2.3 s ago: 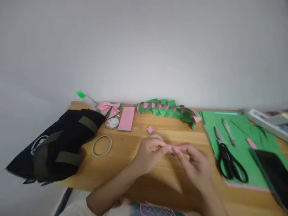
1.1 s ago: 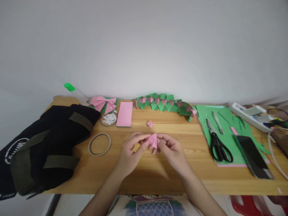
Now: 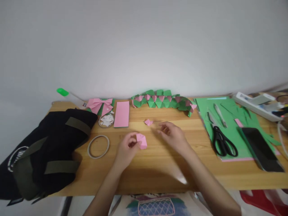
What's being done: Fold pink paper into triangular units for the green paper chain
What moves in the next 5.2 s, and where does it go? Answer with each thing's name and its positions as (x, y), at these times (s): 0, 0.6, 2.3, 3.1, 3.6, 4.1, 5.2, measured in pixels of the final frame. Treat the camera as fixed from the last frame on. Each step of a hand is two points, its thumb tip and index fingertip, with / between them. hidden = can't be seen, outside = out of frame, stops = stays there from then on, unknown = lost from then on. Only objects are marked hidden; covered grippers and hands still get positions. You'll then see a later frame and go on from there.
pink folded paper unit: (148, 122) (147, 117) (169, 106) (168, 109) (172, 115) (182, 119) (174, 110)
left hand: (141, 142)/(140, 136) (141, 120)/(141, 118) (160, 108)/(162, 83) (162, 107)/(161, 87) (155, 112)/(166, 114) (167, 121)/(173, 130) (158, 118)/(160, 118)
right hand: (158, 131)/(157, 127) (149, 116)/(144, 112) (184, 106)/(180, 98) (176, 106)/(175, 97) (182, 105)/(184, 102) (177, 110)/(169, 90) (194, 101)/(214, 84)

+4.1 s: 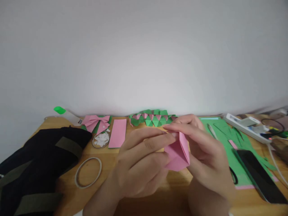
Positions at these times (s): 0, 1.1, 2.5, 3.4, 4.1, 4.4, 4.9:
pink folded paper unit: (178, 152) (170, 140) (166, 133) (166, 138) (163, 135) (163, 136) (165, 134)
left hand: (164, 155)/(170, 166) (155, 149)/(157, 152) (155, 140)/(163, 139) (158, 151)/(169, 155) (150, 139)/(155, 142) (151, 138)/(157, 141) (155, 146)/(162, 148)
right hand: (173, 142)/(165, 128) (188, 136)/(203, 127) (174, 143)/(171, 139) (176, 142)/(170, 143) (170, 143)/(169, 140) (167, 145)/(171, 141) (172, 143)/(172, 130)

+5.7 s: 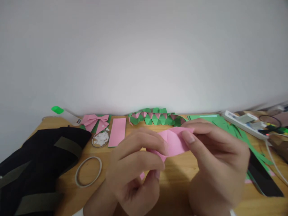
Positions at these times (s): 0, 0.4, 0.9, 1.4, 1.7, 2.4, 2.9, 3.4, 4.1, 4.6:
pink folded paper unit: (172, 142) (173, 143) (168, 144) (171, 139) (175, 145) (181, 144) (163, 133) (158, 128) (168, 144) (164, 134)
left hand: (157, 163)/(166, 176) (165, 166)/(166, 181) (158, 141)/(164, 130) (161, 144)/(169, 139) (155, 148)/(167, 145) (158, 150)/(169, 148) (157, 135)/(161, 134) (150, 128)/(155, 125) (159, 139)/(173, 139) (160, 133)/(161, 118)
right hand: (181, 133)/(181, 136) (182, 132)/(184, 127) (175, 139)/(171, 137) (181, 138)/(174, 140) (187, 149)/(177, 153) (176, 143)/(181, 126) (173, 129)/(168, 129) (179, 130)/(171, 115) (173, 129)/(171, 115) (168, 135)/(171, 117)

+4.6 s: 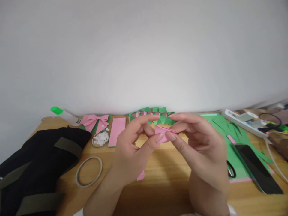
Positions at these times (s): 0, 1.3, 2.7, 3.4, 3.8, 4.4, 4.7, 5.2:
pink folded paper unit: (141, 175) (141, 175) (147, 181) (174, 147) (170, 142) (168, 141) (170, 146) (173, 152)
pink folded paper unit: (163, 134) (167, 136) (189, 152) hidden hidden hidden hidden hidden
left hand: (160, 133)/(160, 117) (167, 132)/(170, 149) (151, 176)/(148, 175) (175, 153)/(173, 137) (162, 145)/(171, 128) (151, 136)/(165, 131) (157, 138)/(168, 132) (157, 140)/(166, 137)
right hand: (167, 134)/(171, 117) (173, 132)/(170, 151) (177, 158)/(175, 151) (176, 138)/(178, 124) (174, 137)/(176, 126) (180, 139)/(187, 126) (180, 135)/(183, 123) (183, 136)/(179, 124)

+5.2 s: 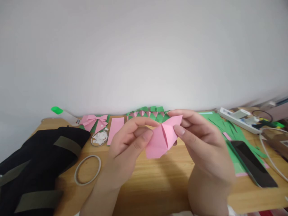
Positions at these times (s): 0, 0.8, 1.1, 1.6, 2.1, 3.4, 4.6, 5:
pink folded paper unit: (163, 137) (162, 134) (165, 128) (166, 128) (165, 127) (160, 127) (152, 155) (152, 155)
thin white tape roll: (87, 170) (87, 170) (87, 170) (87, 170) (87, 170) (87, 170) (94, 180) outside
left hand: (151, 130)/(158, 126) (150, 129)/(155, 128) (154, 135)/(160, 131) (152, 138)/(159, 141) (147, 137)/(157, 138) (146, 134)/(153, 124) (98, 191)/(98, 195) outside
right hand: (174, 126)/(169, 114) (174, 121)/(169, 115) (178, 122)/(177, 110) (177, 125)/(178, 111) (176, 127)/(180, 112) (166, 129)/(164, 121) (147, 178)/(144, 166) outside/(153, 209)

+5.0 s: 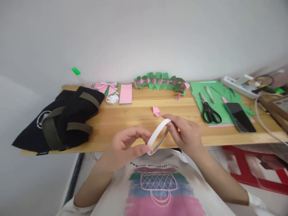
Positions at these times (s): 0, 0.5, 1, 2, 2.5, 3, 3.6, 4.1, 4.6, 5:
thin white tape roll: (159, 137) (166, 132) (165, 115) (172, 117) (172, 117) (173, 119) (175, 122) (174, 123) (176, 127) (175, 127)
left hand: (153, 145)/(151, 142) (162, 144)/(161, 129) (159, 115)/(160, 115) (166, 117)/(169, 110) (165, 118)/(168, 114) (167, 113)/(170, 111) (171, 113)/(168, 115) (171, 113)/(172, 110) (174, 115)/(172, 115) (174, 114)/(169, 115)
right hand: (167, 122)/(158, 119) (177, 121)/(173, 120) (176, 109)/(177, 102) (180, 106)/(177, 102) (181, 108)/(178, 103) (180, 108)/(177, 104) (182, 111)/(178, 105) (179, 112)/(176, 109) (176, 114)/(174, 109) (175, 113)/(174, 109)

